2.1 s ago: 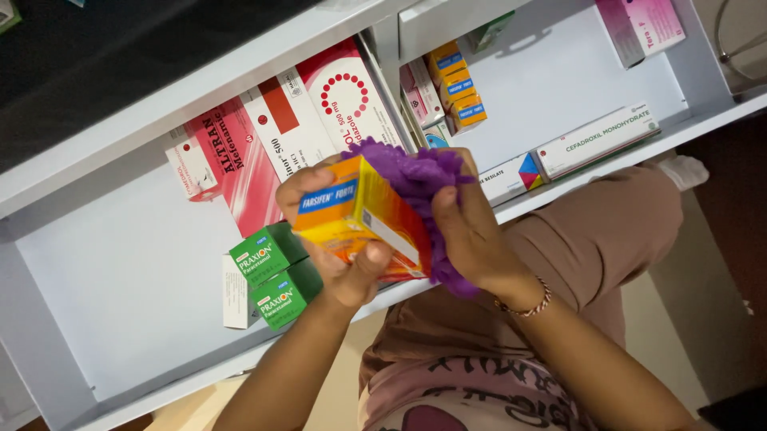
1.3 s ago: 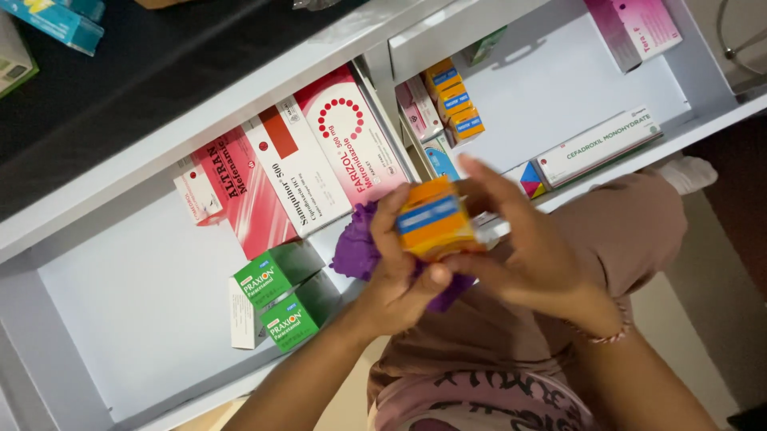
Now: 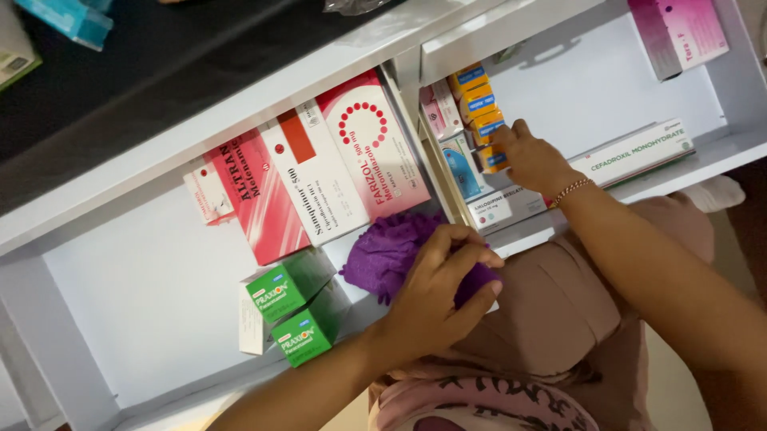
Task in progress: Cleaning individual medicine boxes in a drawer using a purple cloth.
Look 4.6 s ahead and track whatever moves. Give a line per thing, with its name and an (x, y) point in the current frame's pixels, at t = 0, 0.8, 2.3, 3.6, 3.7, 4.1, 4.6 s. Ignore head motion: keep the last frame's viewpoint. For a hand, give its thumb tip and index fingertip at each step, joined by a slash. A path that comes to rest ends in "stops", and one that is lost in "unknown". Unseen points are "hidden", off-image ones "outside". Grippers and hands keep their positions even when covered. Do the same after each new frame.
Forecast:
orange Farsifen medicine box: (494, 157) (512, 146) stops
purple cloth: (405, 256) (398, 265) (404, 199) (403, 213) (395, 229) (398, 262) (401, 262)
green Praxion medicine box: (286, 286) (297, 284) (385, 299) (350, 195) (346, 185) (371, 201) (365, 201)
left hand: (494, 287)/(499, 263) (329, 287)/(283, 253) (347, 209)/(381, 201) (309, 156)/(344, 123) (300, 149)/(347, 125) (333, 162)/(374, 135) (347, 188)/(367, 130)
right hand: (519, 169)/(496, 136) (418, 280)/(401, 242) (396, 261)/(375, 235) (349, 299)/(382, 224) (357, 305)/(380, 237) (370, 298)/(374, 280) (384, 293)/(387, 276)

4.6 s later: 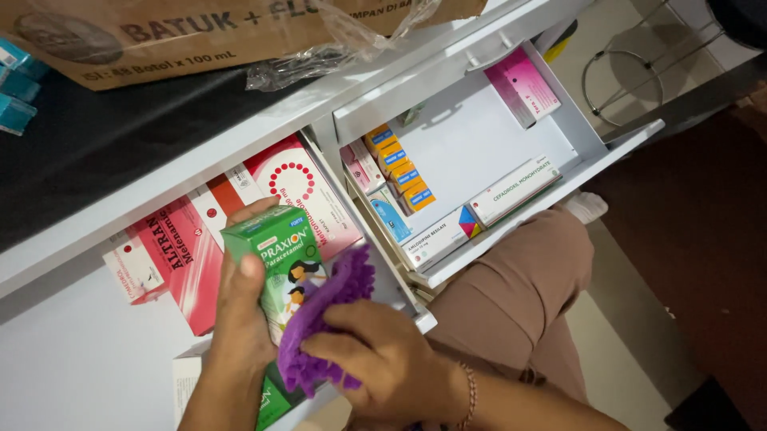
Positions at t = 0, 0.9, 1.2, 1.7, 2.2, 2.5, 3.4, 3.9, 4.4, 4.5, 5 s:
purple cloth: (324, 321) (353, 288) (321, 305) (364, 287) (352, 270) (332, 286) (363, 309) (332, 340) (333, 352) (335, 345) (319, 339)
green Praxion medicine box: (279, 269) (244, 285) (212, 275) (293, 299) (320, 284) (323, 296) (323, 304) (274, 285) (271, 271) (266, 266) (231, 264)
left hand: (258, 260)/(275, 204) (222, 247)/(275, 213) (206, 293)/(258, 255) (274, 283)/(275, 231) (271, 257)/(311, 209) (269, 261)/(320, 221) (268, 263)/(319, 246) (224, 260)/(254, 220) (195, 271)/(203, 216) (197, 269)/(203, 221) (166, 277)/(150, 238)
right hand: (312, 356)/(312, 338) (346, 331)/(329, 264) (318, 329)/(310, 307) (348, 336)/(342, 244) (347, 292)/(354, 275) (343, 293)/(352, 272) (364, 289)/(365, 256) (343, 309)/(336, 282) (355, 319)/(353, 294) (350, 322)/(350, 291) (326, 356)/(318, 327)

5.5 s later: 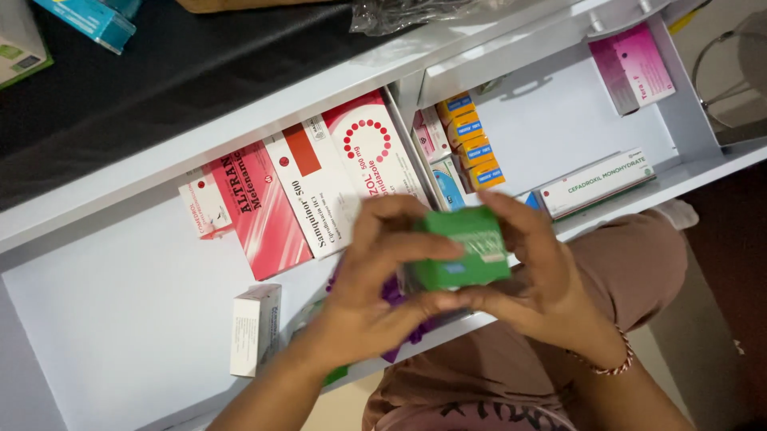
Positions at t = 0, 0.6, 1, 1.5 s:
purple cloth: (389, 305) (370, 264) (375, 276) (367, 243)
green Praxion medicine box: (458, 249) (536, 120) (507, 112) (485, 79)
left hand: (455, 297)/(452, 248) (445, 306)/(458, 272) (438, 315)/(441, 277) (391, 196)/(396, 183)
right hand: (460, 304)/(490, 194) (541, 143)/(549, 100) (515, 124)/(527, 92) (498, 122)/(507, 96)

